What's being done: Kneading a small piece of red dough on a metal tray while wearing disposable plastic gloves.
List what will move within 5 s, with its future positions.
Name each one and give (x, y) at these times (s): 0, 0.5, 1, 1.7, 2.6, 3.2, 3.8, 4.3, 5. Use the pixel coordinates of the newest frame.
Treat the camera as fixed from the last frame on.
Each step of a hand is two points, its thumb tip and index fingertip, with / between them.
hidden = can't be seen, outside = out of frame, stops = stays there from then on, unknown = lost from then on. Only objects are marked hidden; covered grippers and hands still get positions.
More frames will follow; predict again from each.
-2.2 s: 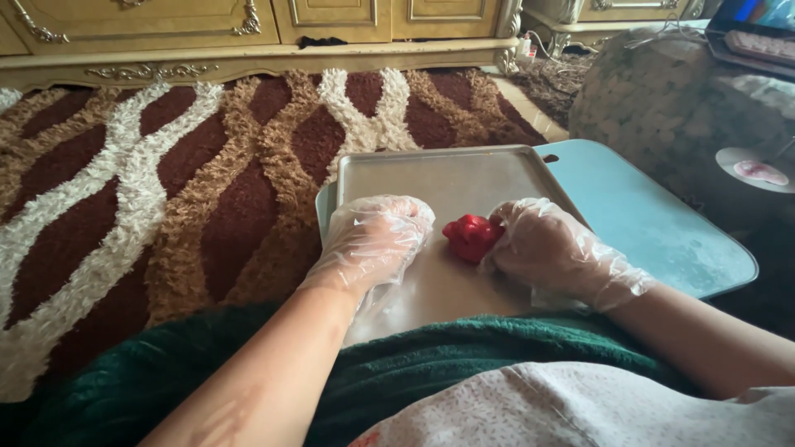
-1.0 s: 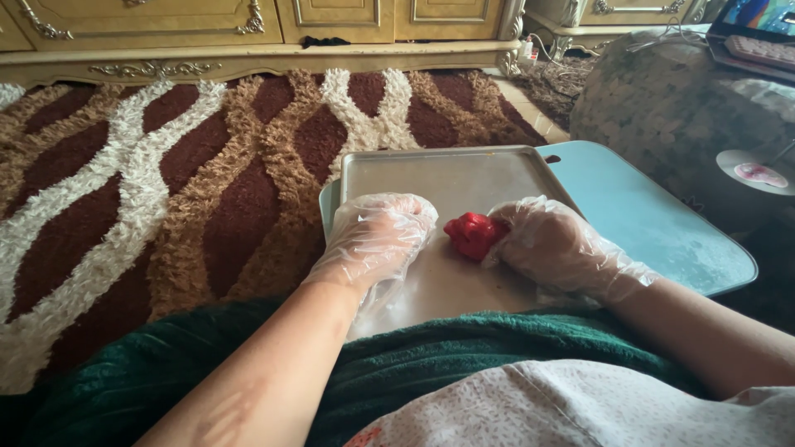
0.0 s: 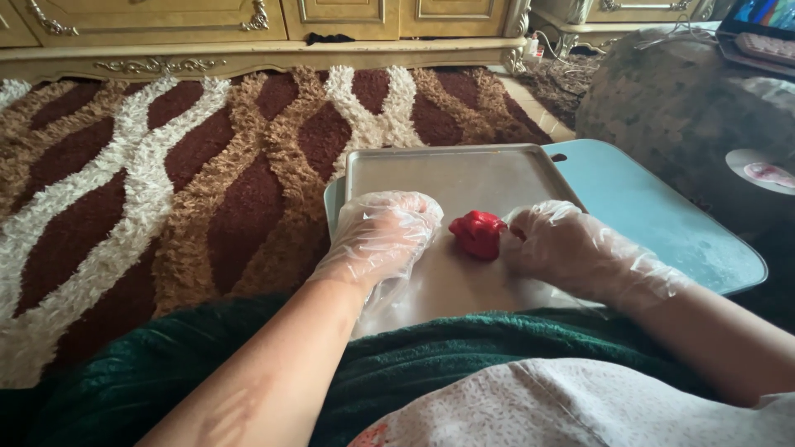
red dough: (477, 235) (477, 235) (477, 235) (460, 232) (475, 204) (484, 220) (485, 229) (495, 223) (478, 215)
right hand: (504, 257)/(515, 247) (518, 274)/(524, 259) (473, 211)/(473, 195) (448, 254)/(462, 238) (457, 226)/(472, 201) (466, 242)/(468, 211) (473, 230)/(485, 231) (470, 224)/(469, 221) (458, 232)/(461, 211)

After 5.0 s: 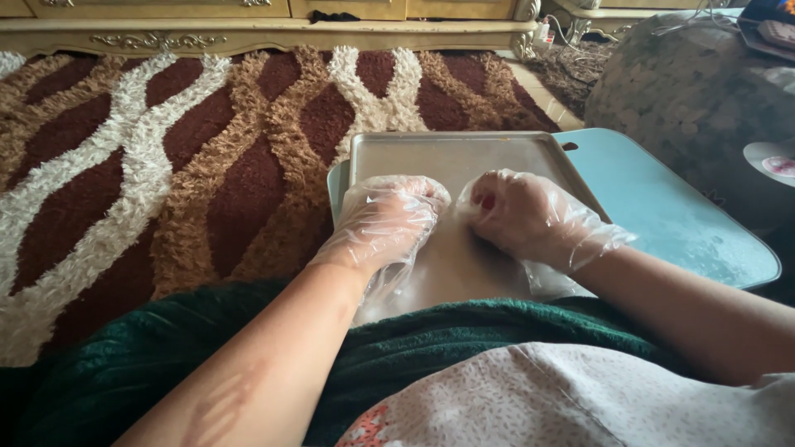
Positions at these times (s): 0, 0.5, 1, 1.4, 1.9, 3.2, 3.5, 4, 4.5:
red dough: (487, 202) (510, 212) (500, 215) (500, 211) (492, 208) (492, 188) (483, 240) (477, 221) (490, 217)
right hand: (466, 219)/(469, 198) (478, 198)/(478, 193) (501, 182)/(502, 204) (469, 216)/(472, 196) (470, 229)/(472, 192) (528, 188)/(541, 174) (491, 206)/(505, 166) (463, 260)/(469, 224) (470, 251)/(488, 228)

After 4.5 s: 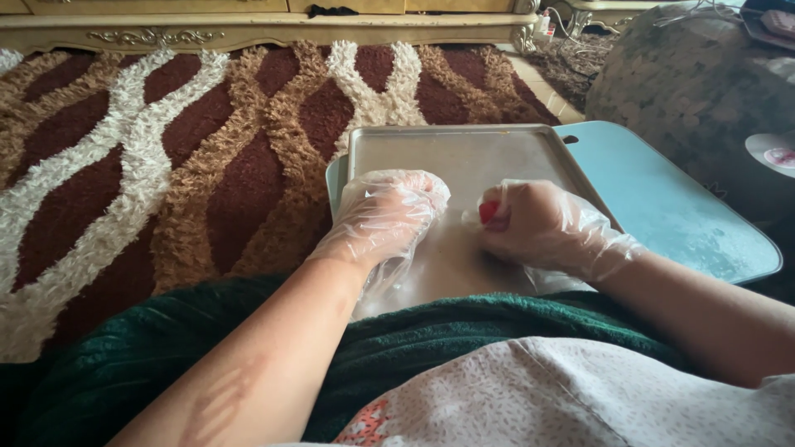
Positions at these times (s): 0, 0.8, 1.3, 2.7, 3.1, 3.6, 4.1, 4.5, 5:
red dough: (489, 211) (500, 232) (493, 206) (495, 218) (491, 219) (484, 230) (461, 218) (462, 206) (476, 200)
left hand: (427, 197)/(434, 201) (436, 195)/(443, 198) (439, 194)/(444, 195) (439, 195)/(442, 197) (438, 197)/(444, 198) (440, 177)/(439, 179) (429, 195)/(431, 190) (437, 189)/(434, 187) (441, 188)/(434, 193)
right hand: (469, 245)/(488, 222) (480, 198)/(484, 200) (466, 229)/(480, 198) (488, 255)/(476, 228) (483, 247)/(476, 230) (473, 246)/(446, 223) (463, 238)/(455, 222) (450, 221)/(463, 215) (458, 217)/(467, 207)

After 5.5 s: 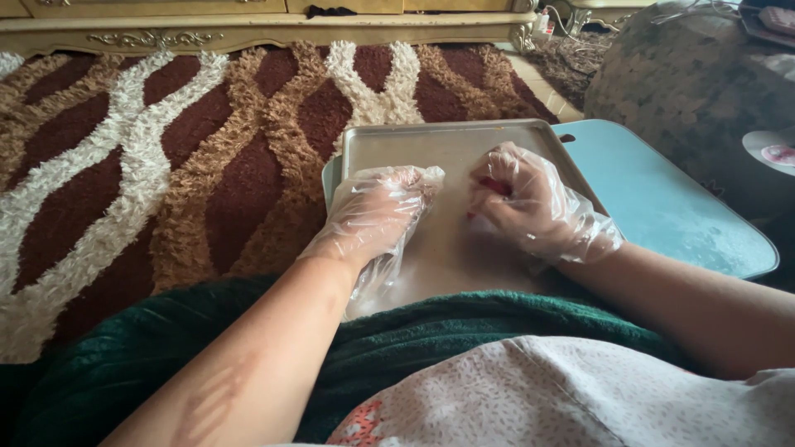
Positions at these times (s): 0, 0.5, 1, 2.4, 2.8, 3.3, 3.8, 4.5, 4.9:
red dough: (494, 187) (483, 217) (483, 226) (470, 193) (476, 194) (472, 194) (468, 176) (477, 189) (468, 199)
left hand: (434, 190)/(433, 193) (421, 188)/(427, 189) (425, 190)/(431, 191) (430, 183)/(436, 180) (428, 182)/(438, 178) (448, 181)/(438, 186) (434, 189)/(441, 182) (440, 181)/(439, 185) (437, 181)/(438, 183)
right hand: (476, 193)/(473, 188) (476, 197)/(478, 191) (473, 196)/(471, 183) (457, 213)/(470, 200) (460, 207)/(474, 204) (481, 169)/(479, 170) (451, 198)/(459, 152) (456, 203)/(467, 190) (454, 223)/(476, 213)

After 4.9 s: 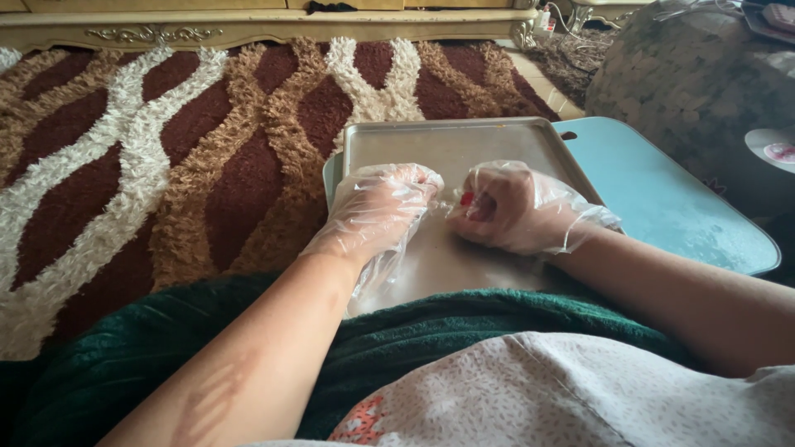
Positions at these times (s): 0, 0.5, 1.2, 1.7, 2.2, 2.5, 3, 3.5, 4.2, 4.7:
red dough: (468, 199) (474, 195) (477, 198) (475, 179) (473, 183) (471, 186) (467, 192) (471, 186) (486, 183) (483, 198)
left hand: (437, 180)/(438, 182) (428, 187)/(435, 183) (440, 182)/(436, 184) (430, 182)/(435, 180) (429, 184)/(438, 182) (435, 180)/(437, 181) (437, 180)/(437, 179) (437, 182)/(440, 179) (443, 184)/(444, 181) (448, 191)/(445, 189)
right hand: (453, 222)/(476, 213) (462, 222)/(487, 218) (487, 166)/(489, 180) (462, 188)/(478, 178) (459, 199)/(473, 182) (461, 201)/(471, 186) (454, 211)/(462, 196) (461, 201)/(464, 184) (478, 180)/(485, 146) (486, 167)/(485, 123)

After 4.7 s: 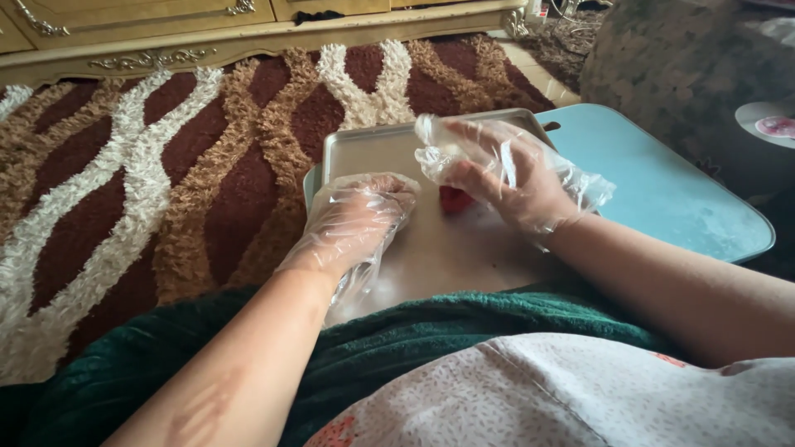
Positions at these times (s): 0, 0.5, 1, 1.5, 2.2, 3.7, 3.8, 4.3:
red dough: (455, 199) (455, 199) hidden hidden (443, 196) (437, 187) (438, 186) (440, 169)
left hand: (417, 194)/(418, 192) (501, 168)/(489, 106) (526, 100)/(521, 57) (600, 134)/(642, 142) (392, 190)/(394, 187) (390, 200)/(399, 204) stops
right hand: (452, 168)/(449, 123) (560, 42)/(519, 31) (564, 45)/(548, 27) (584, 150)/(521, 46) (420, 214)/(439, 197) (428, 208)/(444, 190) (429, 205)/(447, 188) (432, 200)/(445, 180)

